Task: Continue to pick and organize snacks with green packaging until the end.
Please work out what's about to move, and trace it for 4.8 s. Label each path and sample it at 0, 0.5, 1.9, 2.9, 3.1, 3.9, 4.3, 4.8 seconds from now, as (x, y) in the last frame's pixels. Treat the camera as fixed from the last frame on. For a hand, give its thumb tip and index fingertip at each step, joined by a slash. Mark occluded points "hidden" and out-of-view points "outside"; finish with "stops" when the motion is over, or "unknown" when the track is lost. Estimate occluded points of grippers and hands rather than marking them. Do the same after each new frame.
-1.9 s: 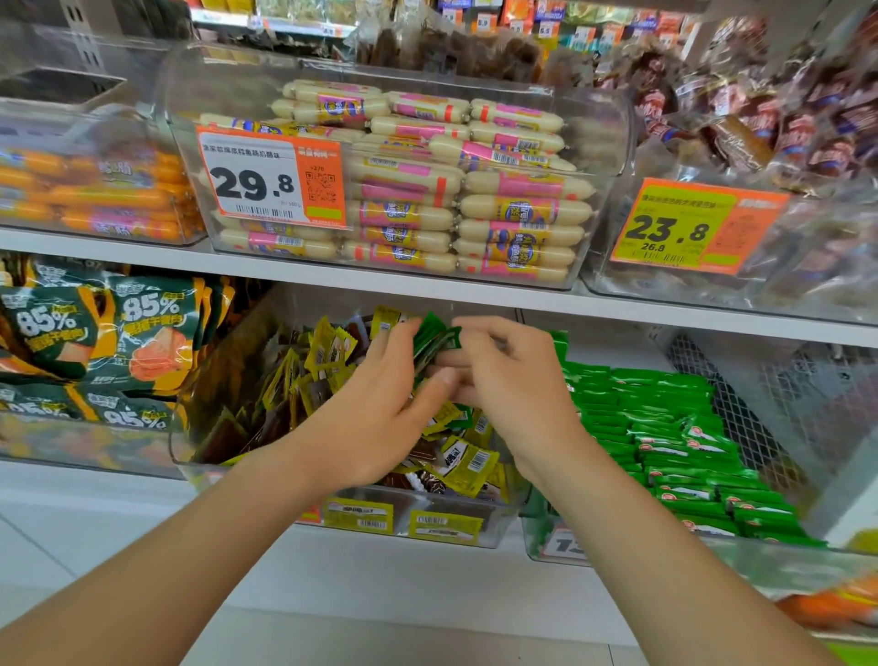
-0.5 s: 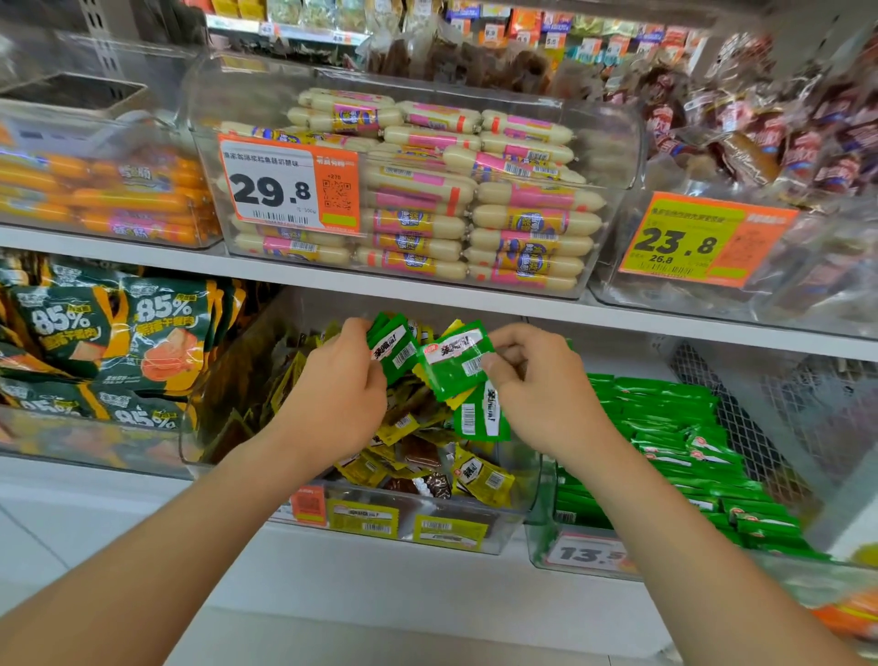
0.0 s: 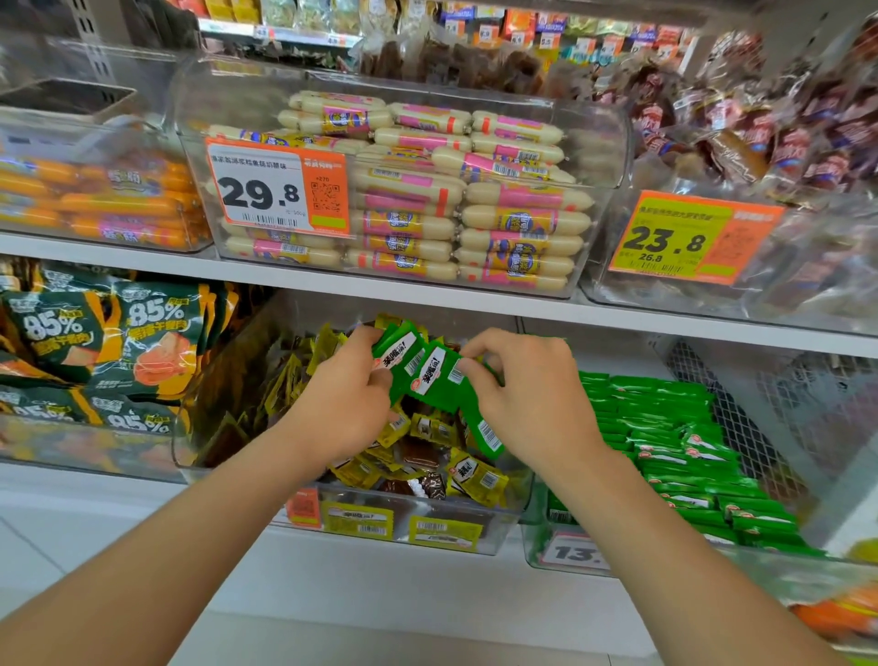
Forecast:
bunch of green snack packets: (436, 373) (448, 388) (605, 416) hidden hidden hidden hidden hidden
left hand: (381, 363)/(383, 330) (454, 370)/(448, 361) (555, 439)/(540, 396) (427, 458)/(395, 379) (389, 457)/(371, 380) (327, 403)/(320, 327) (400, 419)/(396, 367) (348, 370)/(345, 372)
right hand: (461, 357)/(461, 357) (458, 362)/(461, 366) (614, 445)/(597, 383) (459, 411)/(440, 397) (432, 398)/(420, 331) (414, 427)/(398, 348) (446, 385)/(410, 362) (485, 440)/(430, 401)

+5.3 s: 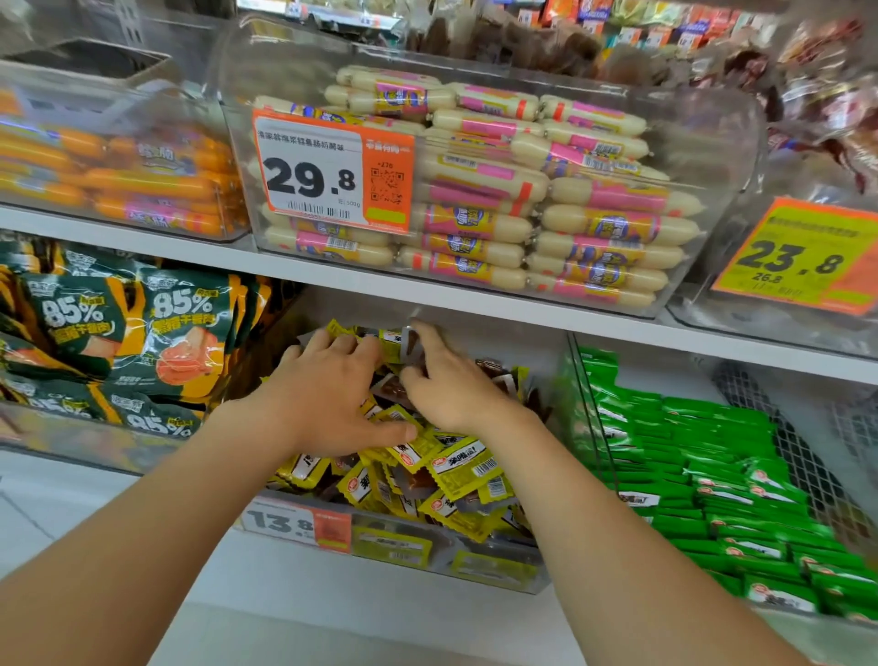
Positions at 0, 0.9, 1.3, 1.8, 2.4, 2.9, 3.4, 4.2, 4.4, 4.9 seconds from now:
left hand: (419, 428)/(379, 367) (365, 407)/(354, 353) (359, 505)/(350, 372) (354, 453)/(383, 362) (360, 388)/(326, 366) (403, 461)/(366, 424) (356, 435)/(339, 396) (354, 415)/(398, 402) (402, 488)/(393, 414) (405, 413)/(356, 402)
right hand: (403, 366)/(411, 319) (354, 498)/(361, 371) (387, 452)/(381, 374) (465, 418)/(468, 348) (415, 453)/(418, 378) (433, 392)/(487, 392) (462, 401)/(499, 343) (422, 487)/(410, 447) (406, 532)/(409, 419) (443, 483)/(416, 434)

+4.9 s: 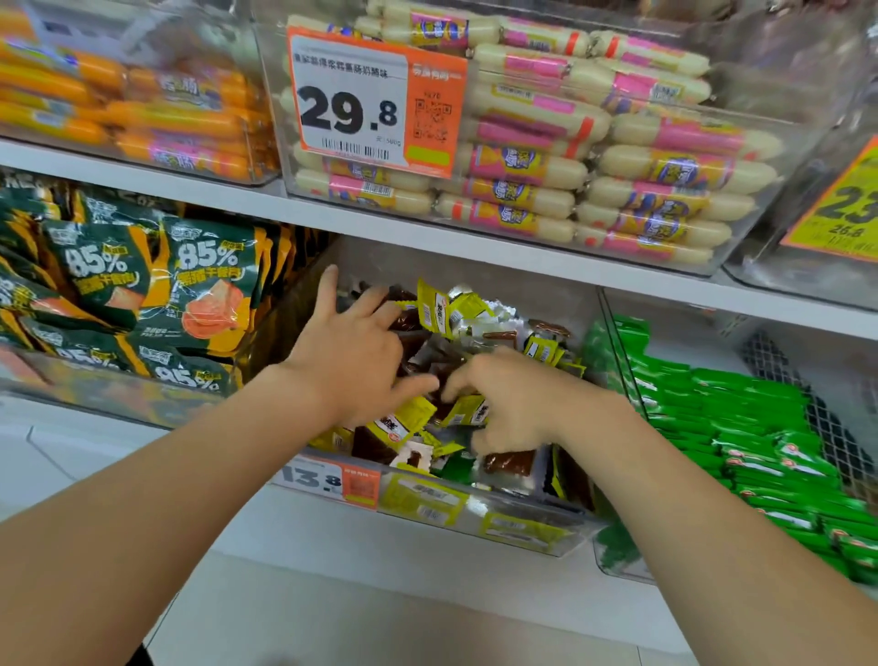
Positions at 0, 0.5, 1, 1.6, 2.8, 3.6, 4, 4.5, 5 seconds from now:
bunch of green snack packets: hidden hidden hidden hidden hidden (393, 359) (406, 350) (390, 352) (409, 329)
left hand: (433, 375)/(382, 363) (404, 385)/(418, 384) (383, 389)/(383, 349) (361, 376)/(372, 355) (361, 373)/(377, 338) (393, 343)/(409, 311) (393, 342)/(412, 319) (384, 332)/(398, 304) (384, 325)/(392, 289)
right hand: (470, 445)/(441, 397) (498, 380)/(461, 353) (484, 507)/(402, 390) (453, 474)/(406, 352) (434, 395)/(391, 355) (475, 376)/(467, 332) (522, 394)/(467, 352) (452, 371)/(442, 357) (473, 330)/(487, 320)

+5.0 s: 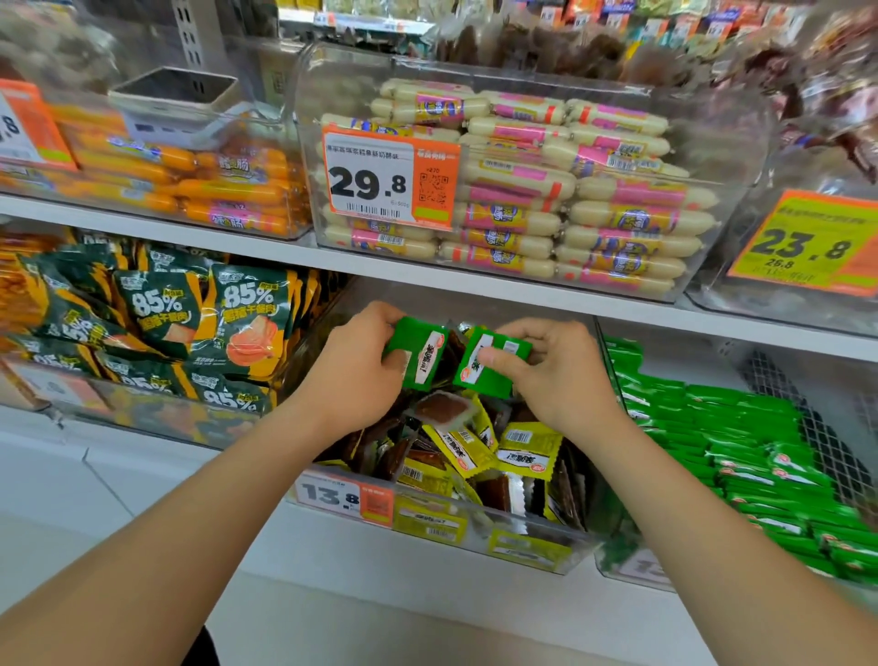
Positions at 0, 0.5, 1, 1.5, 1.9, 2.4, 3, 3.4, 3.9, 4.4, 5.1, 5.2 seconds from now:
bunch of green snack packets: (420, 354) (465, 379) (502, 356) (453, 372) (496, 347) (479, 369) (517, 366) (714, 406) (681, 508) (675, 510) (672, 522) (672, 522)
left hand: (397, 351)/(404, 320) (454, 399)/(451, 352) (413, 439)/(434, 397) (395, 415)/(406, 392) (409, 393)/(417, 388) (427, 372)/(429, 348) (501, 382)/(507, 363) (583, 406)/(613, 417) (599, 436)/(634, 457) (593, 443)/(626, 465) (565, 412)/(597, 427) (500, 389)/(531, 389)
right hand: (475, 354)/(487, 345) (454, 380)/(459, 337) (514, 360)/(498, 307) (431, 439)/(456, 401) (485, 368)/(484, 353) (487, 353)/(484, 332) (509, 389)/(514, 317) (704, 415)/(680, 378) (678, 509)/(650, 477) (658, 513)/(633, 464) (647, 482)/(635, 440) (651, 434)/(638, 439)

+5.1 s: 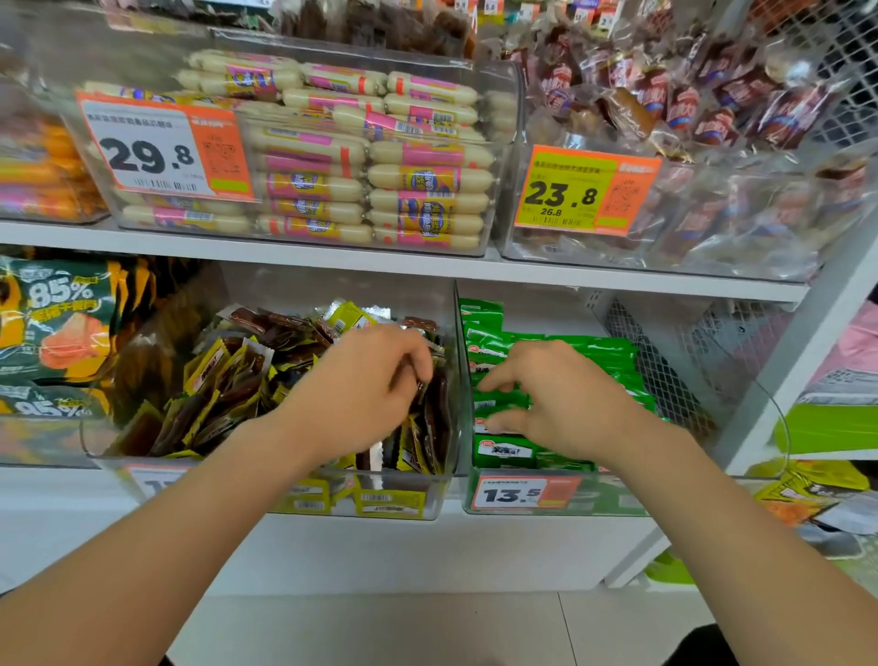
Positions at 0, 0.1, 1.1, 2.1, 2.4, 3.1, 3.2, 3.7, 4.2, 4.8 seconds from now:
bunch of green snack packets: hidden hidden hidden hidden hidden hidden (358, 413) (372, 396) (348, 360) (264, 329)
left hand: (403, 368)/(430, 377) (346, 356)/(374, 352) (257, 390)/(291, 369) (298, 389)/(286, 386) (316, 380)/(306, 385) (306, 386)/(289, 398) (299, 388)/(286, 402) (305, 413)/(335, 358) (322, 334)/(345, 334) (244, 329)/(255, 311)
right hand: (485, 421)/(477, 386) (479, 377)/(470, 383) (357, 352)/(339, 326) (339, 402)/(358, 396) (363, 399)/(375, 388) (357, 422)/(367, 425) (378, 410)/(362, 416) (405, 380)/(371, 377) (393, 352)/(340, 330) (341, 367)/(323, 359)

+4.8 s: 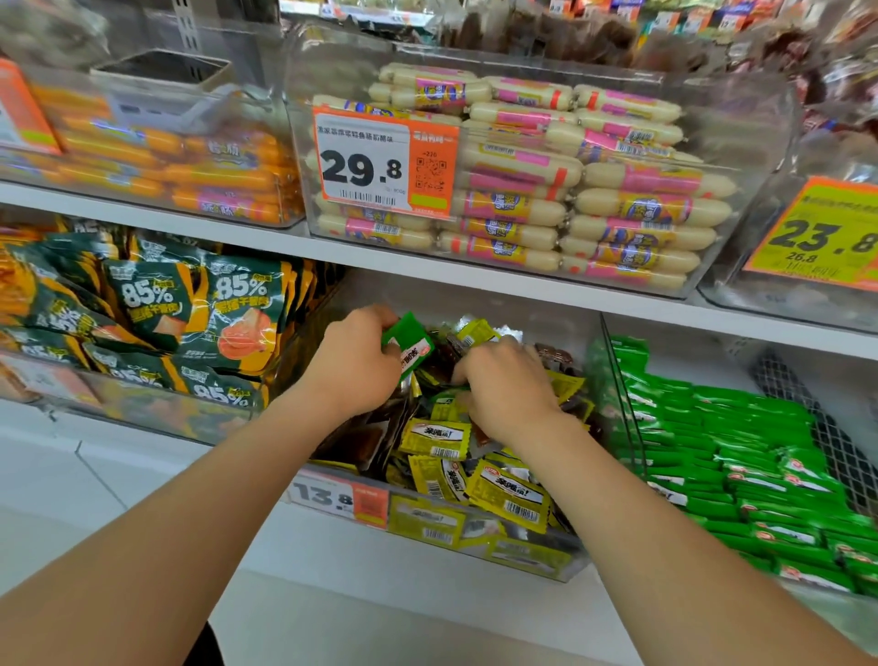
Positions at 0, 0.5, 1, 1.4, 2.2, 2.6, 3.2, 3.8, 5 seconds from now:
bunch of green snack packets: (409, 343) (440, 339) (408, 357) (427, 363) (413, 352) (413, 351) (408, 354) (413, 330) (411, 360)
left hand: (392, 342)/(401, 324) (408, 341)/(422, 329) (388, 349)/(392, 314) (439, 424)/(422, 376) (403, 416)/(417, 348) (395, 409)/(411, 343) (405, 400)/(413, 346) (406, 353)/(414, 332) (395, 359)/(406, 314)
right hand: (472, 390)/(454, 379) (456, 336)/(464, 333) (431, 465)/(429, 419) (516, 403)/(446, 353) (400, 495)/(445, 446) (476, 470)/(462, 421) (441, 418)/(469, 406) (469, 382)/(516, 393) (439, 411)/(459, 407)

